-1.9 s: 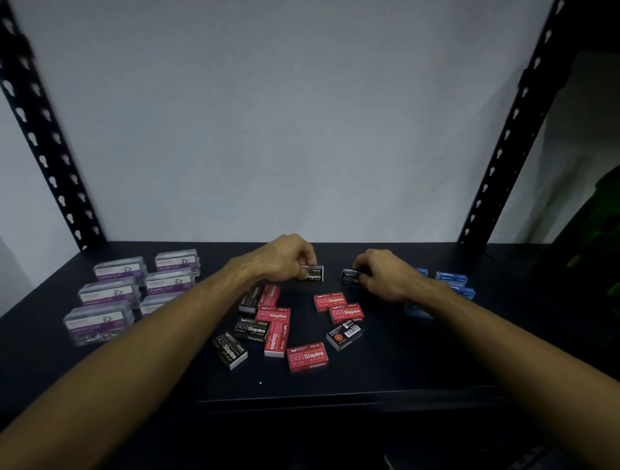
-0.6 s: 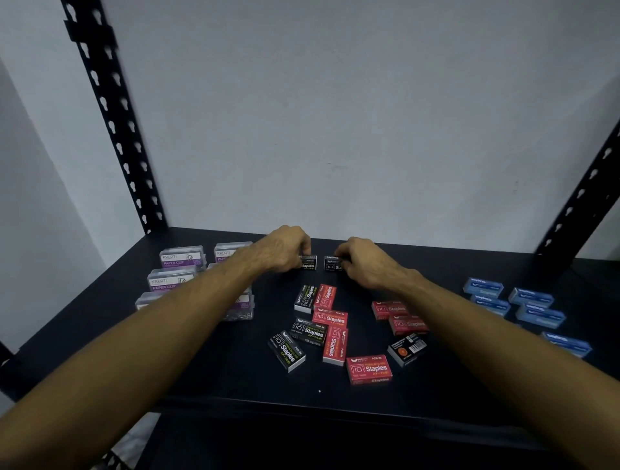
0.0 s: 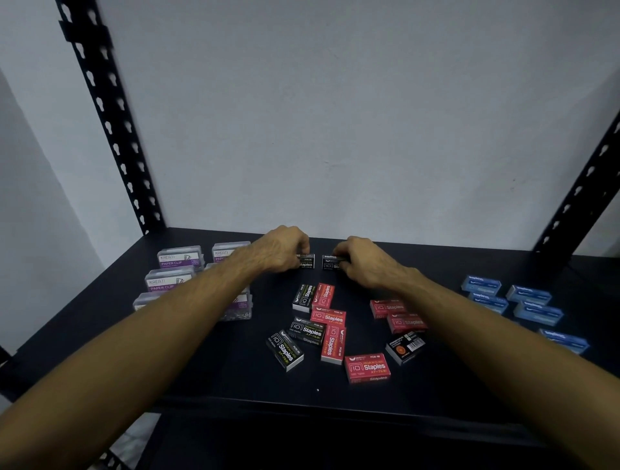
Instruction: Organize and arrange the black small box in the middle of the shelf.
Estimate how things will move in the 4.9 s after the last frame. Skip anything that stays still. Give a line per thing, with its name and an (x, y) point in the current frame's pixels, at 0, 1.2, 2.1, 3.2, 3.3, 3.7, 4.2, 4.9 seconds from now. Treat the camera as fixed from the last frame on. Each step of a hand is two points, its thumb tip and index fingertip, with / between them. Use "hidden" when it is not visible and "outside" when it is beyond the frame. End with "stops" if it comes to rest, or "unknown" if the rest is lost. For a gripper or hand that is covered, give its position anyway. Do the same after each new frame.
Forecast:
black staple box: (332, 262) (347, 272) stops
red staple box: (324, 295) (324, 295) (334, 294) (346, 298) (347, 296) stops
left hand: (299, 262)/(306, 253) (336, 278)/(333, 264) (331, 298)/(327, 288) (345, 300)/(346, 288) (344, 300)/(347, 289) (343, 301)/(348, 288) (343, 302)/(349, 284) (351, 292)/(352, 286)
right hand: (343, 261)/(335, 257) (392, 277)/(385, 262) (390, 304)/(380, 291) (390, 304)/(386, 293) (389, 303)/(386, 293) (393, 302)/(384, 282) (394, 303)/(383, 280) (396, 295)/(384, 288)

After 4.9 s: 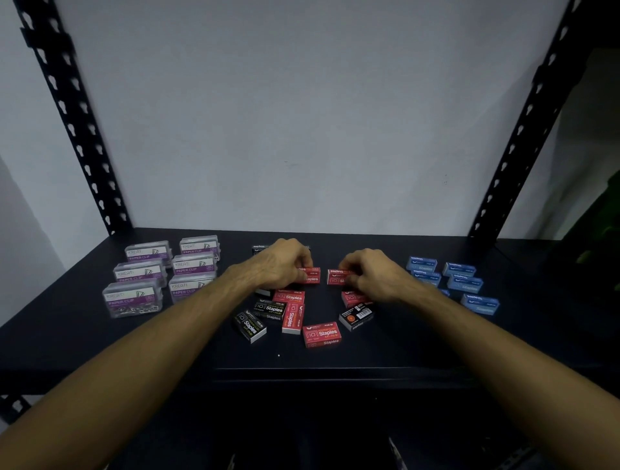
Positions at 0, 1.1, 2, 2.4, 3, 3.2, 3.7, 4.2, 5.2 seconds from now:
red staple box: (308, 275) (342, 260) stops
red staple box: (338, 277) (369, 260) stops
red staple box: (289, 297) (289, 297) (289, 297) (293, 295) (293, 294) (297, 291) (314, 280) (342, 269) (343, 272)
red staple box: (354, 298) (354, 298) (354, 298) (353, 300) (354, 295) (353, 293) (361, 285) (375, 273) (373, 274)
left hand: (309, 275)/(310, 270) (337, 259)/(342, 255) (301, 277)/(305, 272) (289, 297)/(296, 289) (287, 298)/(294, 287) (297, 296)/(302, 286) (313, 282)/(316, 276) (341, 270)/(345, 262) (338, 270)/(339, 252)
right hand: (348, 274)/(339, 270) (377, 261)/(370, 255) (365, 277)/(355, 269) (359, 295)/(349, 281) (355, 296)/(355, 289) (355, 293)/(355, 286) (363, 285)/(364, 279) (382, 272)/(378, 266) (376, 270)/(377, 256)

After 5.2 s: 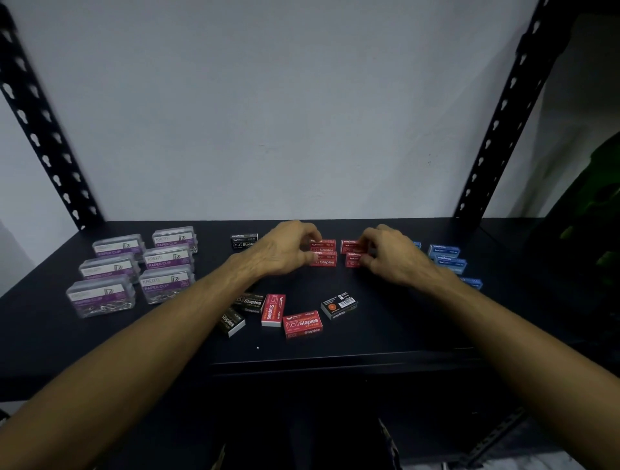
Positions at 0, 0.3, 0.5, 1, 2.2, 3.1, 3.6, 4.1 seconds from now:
red staple box: (273, 309) (273, 309) (273, 309) (274, 305) (274, 289) (308, 271) (325, 272) (325, 272)
red staple box: (302, 324) (302, 324) (302, 324) (302, 322) (308, 303) (356, 269) (358, 273) (358, 273)
left hand: (320, 257)/(320, 238) (298, 269)/(299, 256) (286, 300)/(292, 281) (282, 317)/(294, 286) (272, 293)/(286, 278) (306, 272)/(315, 260) (324, 270)/(331, 260) (326, 273)/(334, 256)
right hand: (359, 256)/(360, 241) (345, 259)/(347, 246) (321, 280)/(320, 268) (304, 324)/(300, 305) (314, 304)/(305, 283) (364, 265)/(359, 259) stops

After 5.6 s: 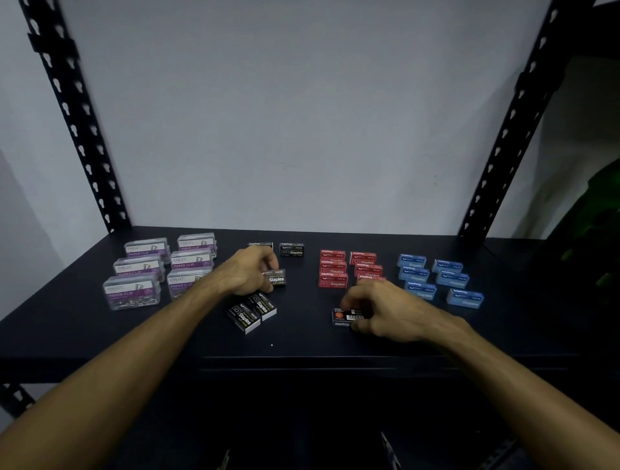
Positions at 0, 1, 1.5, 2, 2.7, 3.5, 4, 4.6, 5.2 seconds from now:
black staple box: (274, 277) (279, 281) (265, 255) (261, 261) stops
black staple box with orange sticker: (348, 316) (334, 307) (300, 253) (287, 262) stops
black staple box: (262, 305) (262, 305) (262, 305) (262, 305) (262, 305) (259, 302) (269, 298) (271, 300) (292, 271)
black staple box: (244, 317) (244, 317) (244, 317) (244, 317) (244, 317) (246, 318) (247, 316) (243, 316) (257, 277)
left hand: (272, 289)/(275, 272) (276, 286)/(284, 273) (259, 261)/(266, 249) (255, 260)/(262, 254) (256, 253)/(258, 241) (244, 315)/(250, 294) (243, 327)/(250, 304) (248, 322)/(252, 308) (258, 280)/(260, 271)
right hand: (349, 322)/(341, 307) (335, 308)/(331, 306) (307, 251)/(301, 248) (294, 259)/(292, 261) (288, 252)/(291, 245) (252, 304)/(266, 299) (271, 299)/(273, 293) (273, 300)/(267, 289) (303, 269)/(295, 267)

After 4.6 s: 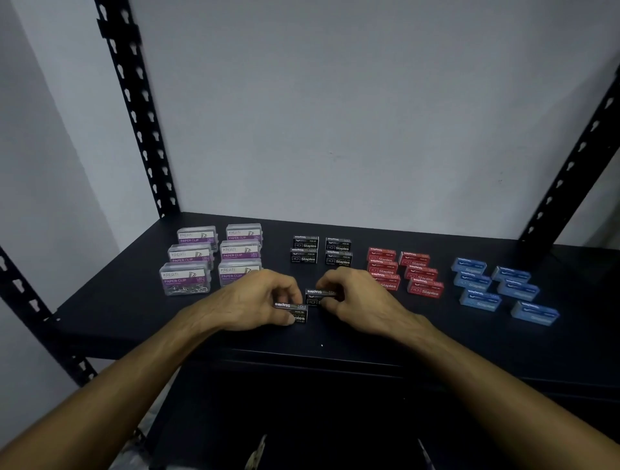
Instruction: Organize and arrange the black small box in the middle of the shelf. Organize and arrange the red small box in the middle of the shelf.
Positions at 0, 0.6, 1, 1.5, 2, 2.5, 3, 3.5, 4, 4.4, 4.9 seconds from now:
black staple box: (319, 298) (342, 269) (339, 267) (336, 271) (336, 269) (339, 270) (342, 271) (342, 271) (342, 271) hidden hidden
black staple box: (293, 312) (306, 273) (311, 262) (310, 269) (312, 268) hidden hidden hidden hidden (296, 271) (296, 271)
clear paper clip box with purple label: (185, 278) (185, 278) (185, 278) (185, 278) (185, 278) (185, 278) (185, 281) (202, 282) stops
clear paper clip box with purple label: (237, 272) (237, 272) (237, 272) (237, 272) (237, 272) (237, 272) (222, 276) (238, 283) (241, 284) (247, 286) (247, 286)
left hand: (297, 319)/(301, 305) (308, 276)/(310, 267) (308, 262)/(311, 255) (307, 268)/(309, 263) (312, 264)/(309, 249) (248, 252)/(250, 242) (189, 274)/(194, 258) (202, 278)/(213, 261) (202, 280)/(211, 262) (183, 238)/(183, 231) (194, 247)/(198, 246)
right hand: (322, 298)/(316, 286) (354, 268)/(346, 265) (353, 266)/(345, 266) (347, 269)/(341, 265) (343, 261)/(344, 255) (274, 258)/(278, 245) (238, 271)/(236, 249) (248, 281)/(245, 263) (243, 282)/(240, 262) (236, 234)/(238, 213) (237, 240)/(232, 236)

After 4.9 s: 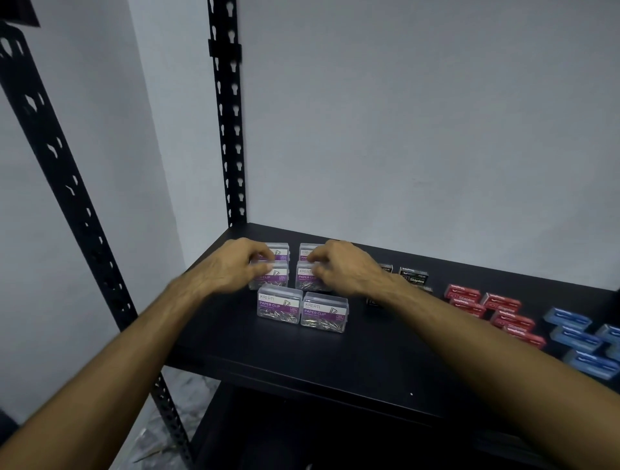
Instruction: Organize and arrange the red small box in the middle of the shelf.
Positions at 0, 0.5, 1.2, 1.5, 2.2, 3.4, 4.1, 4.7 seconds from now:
clear paper clip box with purple label: (270, 275) (280, 274) (285, 284) stops
clear paper clip box with purple label: (312, 277) (315, 277) (322, 290) stops
clear paper clip box with purple label: (276, 252) (276, 252) (276, 252) (276, 252) (276, 252) (288, 264) (289, 276) (290, 272)
clear paper clip box with purple label: (309, 252) (309, 252) (309, 252) (309, 252) (309, 252) (319, 267) (323, 279) (324, 276)
left hand: (272, 265)/(275, 264) (281, 266)/(287, 262) (286, 274)/(295, 272) (288, 312)/(296, 273) (286, 308)/(297, 267) (291, 250)/(296, 248) (299, 269)/(303, 252) (283, 311)/(299, 260)
right hand: (318, 263)/(309, 257) (319, 263)/(310, 263) (325, 279)/(318, 280) (314, 318)/(315, 271) (313, 312)/(313, 266) (324, 252)/(316, 254) (320, 271)/(318, 267) (318, 323)/(316, 267)

